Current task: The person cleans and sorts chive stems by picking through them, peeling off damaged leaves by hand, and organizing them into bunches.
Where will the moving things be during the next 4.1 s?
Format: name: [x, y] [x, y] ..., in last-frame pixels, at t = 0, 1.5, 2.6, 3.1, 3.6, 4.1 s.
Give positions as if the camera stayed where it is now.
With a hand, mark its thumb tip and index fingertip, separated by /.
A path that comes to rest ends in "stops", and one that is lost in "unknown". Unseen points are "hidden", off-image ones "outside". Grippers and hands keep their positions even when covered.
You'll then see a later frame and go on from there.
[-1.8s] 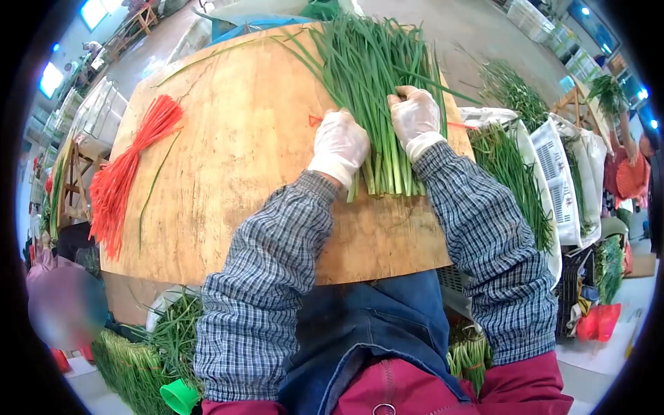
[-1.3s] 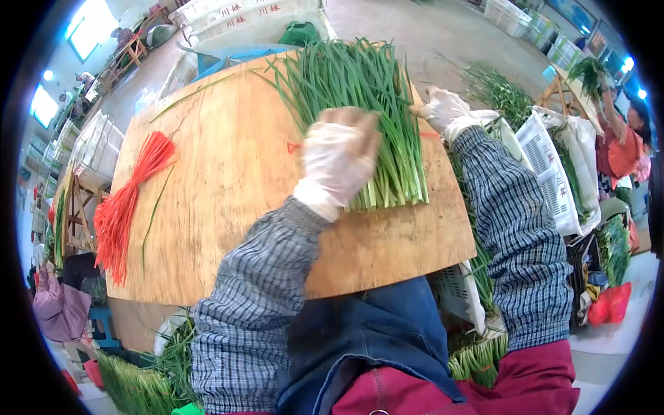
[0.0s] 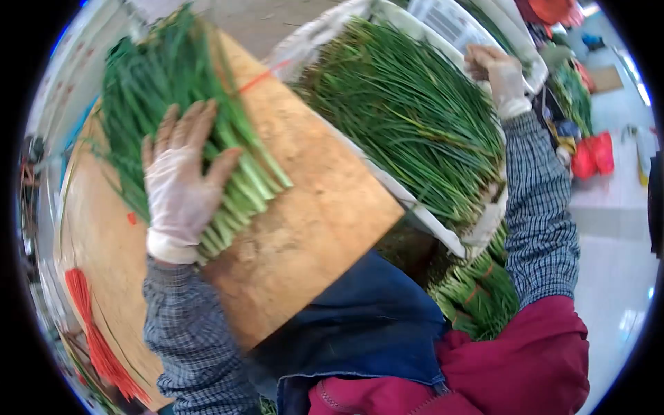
pile of cleaned chives: [182, 130] [190, 115] stops
bunch of untrimmed chives: hidden [432, 141] [415, 153] [413, 153] [415, 150] [433, 149]
left hand: [226, 152]/[210, 102] [399, 242]/[406, 226] [439, 175]/[440, 181] [438, 176]/[439, 180] [438, 175]/[438, 180] [446, 168]/[443, 175]
right hand: [473, 49]/[466, 48] [469, 169]/[473, 159] [487, 164]/[490, 150] [487, 154]/[487, 151] [482, 151]/[486, 148] [445, 180]/[449, 186]

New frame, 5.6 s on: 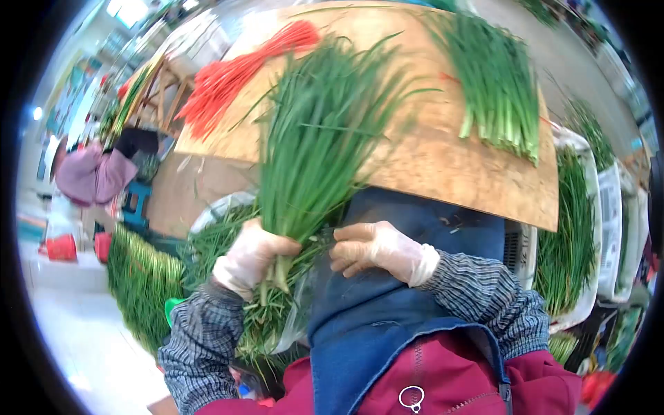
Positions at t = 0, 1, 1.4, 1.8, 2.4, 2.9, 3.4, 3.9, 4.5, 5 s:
bunch of untrimmed chives: [311, 156] [214, 46] outside outside [273, 8] [242, 31] [249, 39] [267, 38] [258, 67] [262, 73]
left hand: [297, 247]/[299, 227] [188, 3]/outside outside outside [138, 104]/[149, 96] [198, 138]/[207, 130] [278, 119]/[265, 95] [283, 116]/[280, 99] [240, 249]/[237, 248] [65, 179]/[84, 127]
right hand: [340, 243]/[336, 239] outside outside outside unknown

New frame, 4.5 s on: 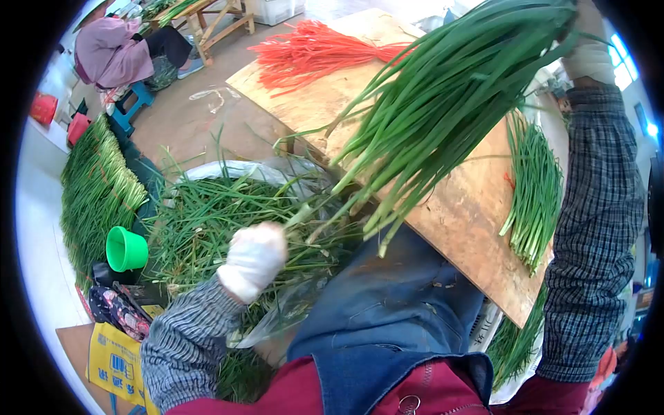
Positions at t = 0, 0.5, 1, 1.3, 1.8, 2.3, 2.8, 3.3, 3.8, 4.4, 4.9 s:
bunch of untrimmed chives: [451, 104] [493, 139] [407, 183] [409, 179] [405, 173] [404, 172] [404, 167] [400, 175] [399, 173] [397, 173] [404, 171]
left hand: [276, 243]/[271, 239] outside [294, 195]/[330, 199] [302, 214]/[349, 216] [343, 207]/[353, 217] [172, 247]/[189, 247] [336, 208]/[332, 198] [320, 206]/[328, 199] [272, 241]/[268, 229] [208, 252]/[206, 250] [356, 213]/[349, 219]

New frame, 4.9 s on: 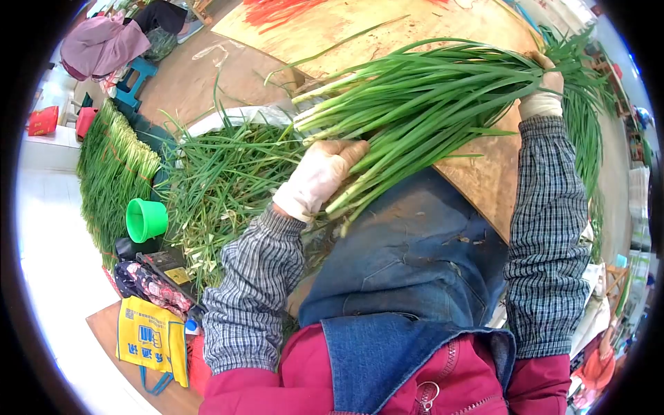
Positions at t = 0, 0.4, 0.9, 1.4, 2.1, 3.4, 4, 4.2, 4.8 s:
bunch of untrimmed chives: [425, 104] [416, 107] [414, 99] [404, 101] [401, 101] [409, 105] [410, 101] [412, 101] [397, 105]
left hand: [365, 152]/[358, 159] [283, 163]/[284, 161] [344, 212]/[329, 186] [208, 234]/[202, 232] [227, 234]/[221, 224] [368, 183]/[368, 173] [330, 184]/[327, 169] [367, 162]/[358, 159] [284, 191]/[282, 194]
right hand: [536, 51]/[530, 50] [527, 44]/[522, 45] [526, 43]/[517, 45] [511, 68]/[513, 67] [511, 79]/[511, 77] [514, 71]/[514, 59] [523, 49]/[515, 53] [530, 50]/[517, 51] [506, 48]/[503, 45]

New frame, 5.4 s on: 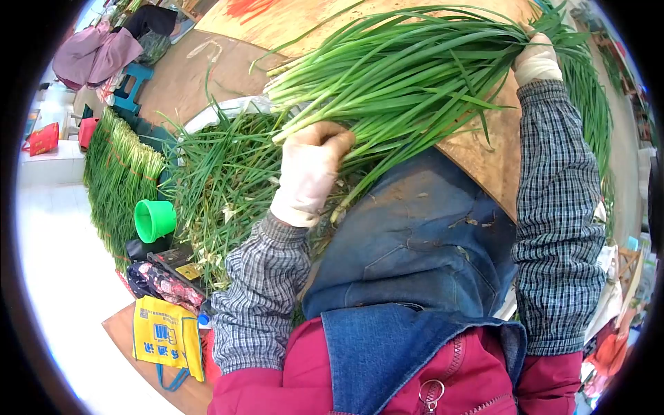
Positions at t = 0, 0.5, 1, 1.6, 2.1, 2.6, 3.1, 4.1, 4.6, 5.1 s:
bunch of untrimmed chives: [405, 81] [401, 81] [396, 84] [396, 81] [400, 80] [410, 83] [423, 84] [420, 92] stops
left hand: [348, 140]/[348, 138] [347, 159]/[351, 164] [346, 209]/[345, 196] [349, 199]/[352, 204] [351, 198]/[347, 198] [245, 222]/[239, 212] [277, 155]/[271, 144] [279, 196]/[279, 183] [341, 159]/[336, 150] [271, 198]/[271, 196]
right hand: [526, 16]/[513, 19] [527, 19]/[515, 20] [515, 55]/[517, 42] [527, 46]/[528, 35] [523, 51]/[526, 38] [526, 59]/[526, 42] [531, 27]/[527, 27] [528, 16]/[519, 16] stops

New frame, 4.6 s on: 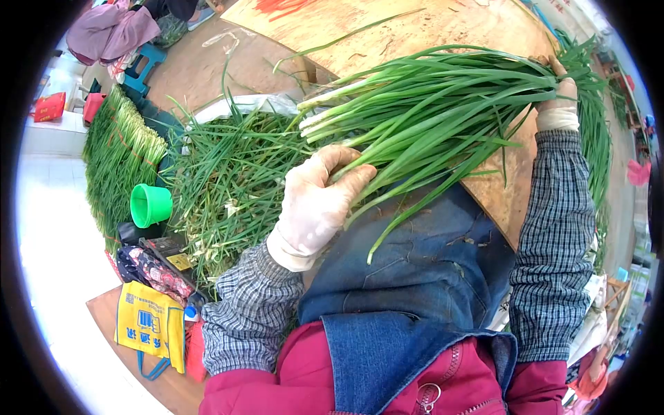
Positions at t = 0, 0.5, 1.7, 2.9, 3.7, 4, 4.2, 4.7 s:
bunch of untrimmed chives: [436, 112] [437, 114] [448, 132] [462, 138] [488, 132] stops
single chive stem: hidden hidden hidden hidden [439, 62] [488, 111] [501, 105] [512, 107]
left hand: [363, 173]/[358, 163] [285, 203]/[285, 200] [369, 205]/[375, 200] [366, 135]/[359, 112] [388, 114]/[388, 100] [446, 147]/[442, 143] [460, 158]/[457, 176] [444, 142]/[448, 154]
right hand: [549, 54]/[542, 54] [550, 54]/[541, 54] [560, 63]/[547, 62] [561, 53]/[550, 52] [524, 30]/[515, 57] [491, 109]/[484, 120] [506, 122]/[491, 123] [488, 115]/[470, 113]

